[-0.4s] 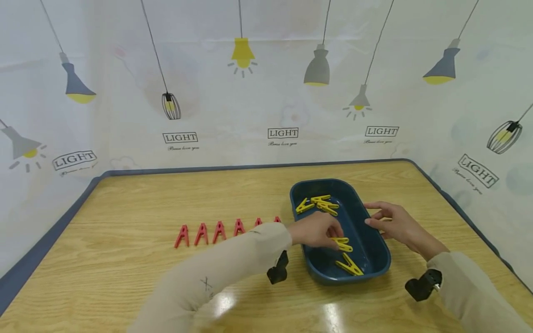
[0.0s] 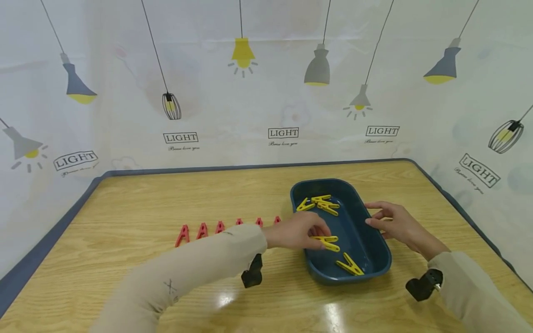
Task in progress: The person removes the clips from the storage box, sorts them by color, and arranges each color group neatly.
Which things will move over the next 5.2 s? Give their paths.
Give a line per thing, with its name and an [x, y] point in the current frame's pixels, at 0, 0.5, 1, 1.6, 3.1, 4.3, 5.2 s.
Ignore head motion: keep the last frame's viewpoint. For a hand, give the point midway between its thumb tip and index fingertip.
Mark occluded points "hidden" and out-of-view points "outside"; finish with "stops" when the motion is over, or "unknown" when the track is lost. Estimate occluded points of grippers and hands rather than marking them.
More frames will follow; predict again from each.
yellow clothespin: [327, 242] [292, 237] [276, 255] [281, 262] [283, 259] stops
left hand: [324, 239] [292, 235] [279, 253] [283, 259] [282, 252] stops

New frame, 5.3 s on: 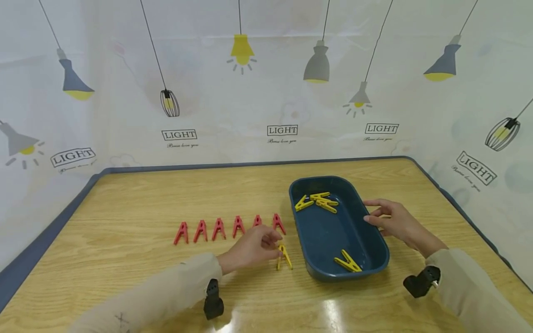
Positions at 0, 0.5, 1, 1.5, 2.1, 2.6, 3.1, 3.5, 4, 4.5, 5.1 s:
yellow clothespin: [349, 263] [349, 263] [349, 263] [349, 263] [353, 264] [351, 265] [351, 269] [350, 269] [346, 257] [321, 227] [276, 219]
left hand: [282, 243] [295, 233] [333, 239] [350, 250] [350, 258] [346, 260] [345, 263] [344, 262] [341, 249] [317, 222] [273, 217]

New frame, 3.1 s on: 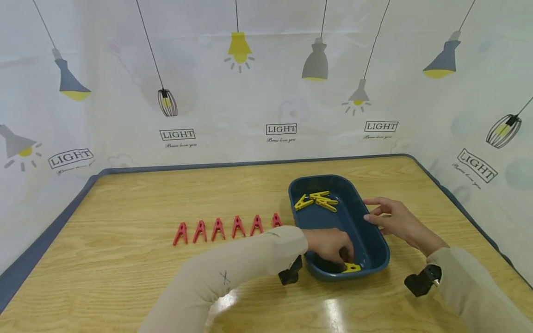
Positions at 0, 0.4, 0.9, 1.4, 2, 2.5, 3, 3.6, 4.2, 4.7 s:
yellow clothespin: [351, 268] [350, 268] [346, 256] [320, 227] [275, 219] [257, 245] [253, 251] [254, 253] [256, 256] [259, 257]
left hand: [345, 262] [344, 261] [341, 248] [316, 221] [272, 216] [255, 240] [252, 247] [253, 247] [256, 250] [257, 252]

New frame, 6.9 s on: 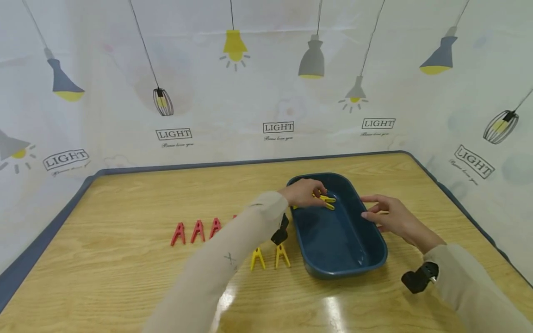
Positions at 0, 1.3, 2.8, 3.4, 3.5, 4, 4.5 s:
yellow clothespin: [326, 202] [327, 213] [329, 213] [320, 207] [317, 206] [305, 205] [276, 218]
left hand: [324, 198] [326, 209] [324, 210] [317, 204] [315, 204] [302, 203] [276, 214]

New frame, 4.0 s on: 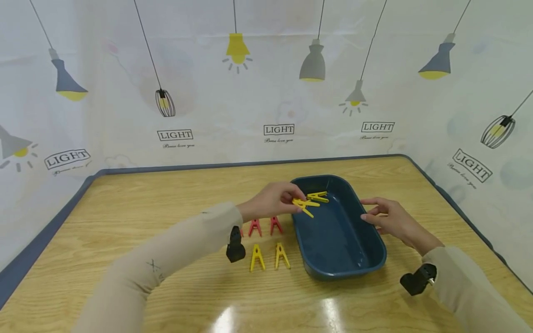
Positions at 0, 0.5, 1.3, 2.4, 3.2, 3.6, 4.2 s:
yellow clothespin: [305, 206] [277, 219] [238, 239] [238, 259] stops
left hand: [302, 205] [276, 215] [240, 233] [242, 245] [238, 250] stops

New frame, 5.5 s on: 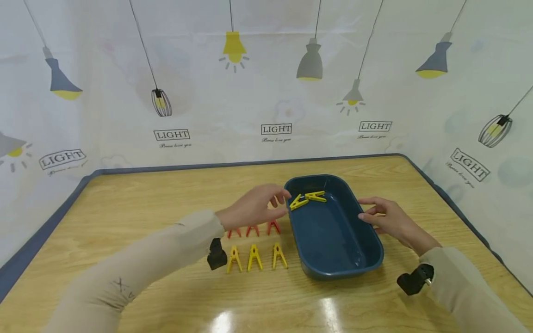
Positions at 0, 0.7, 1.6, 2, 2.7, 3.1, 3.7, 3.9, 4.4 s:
yellow clothespin: [315, 196] [315, 196] [319, 196] [319, 196] [322, 208] [323, 210] [324, 214] [325, 212] [323, 207]
left hand: [288, 203] [316, 187] [322, 192] [322, 194] [321, 203] [321, 207] [320, 210] [321, 209] [319, 203]

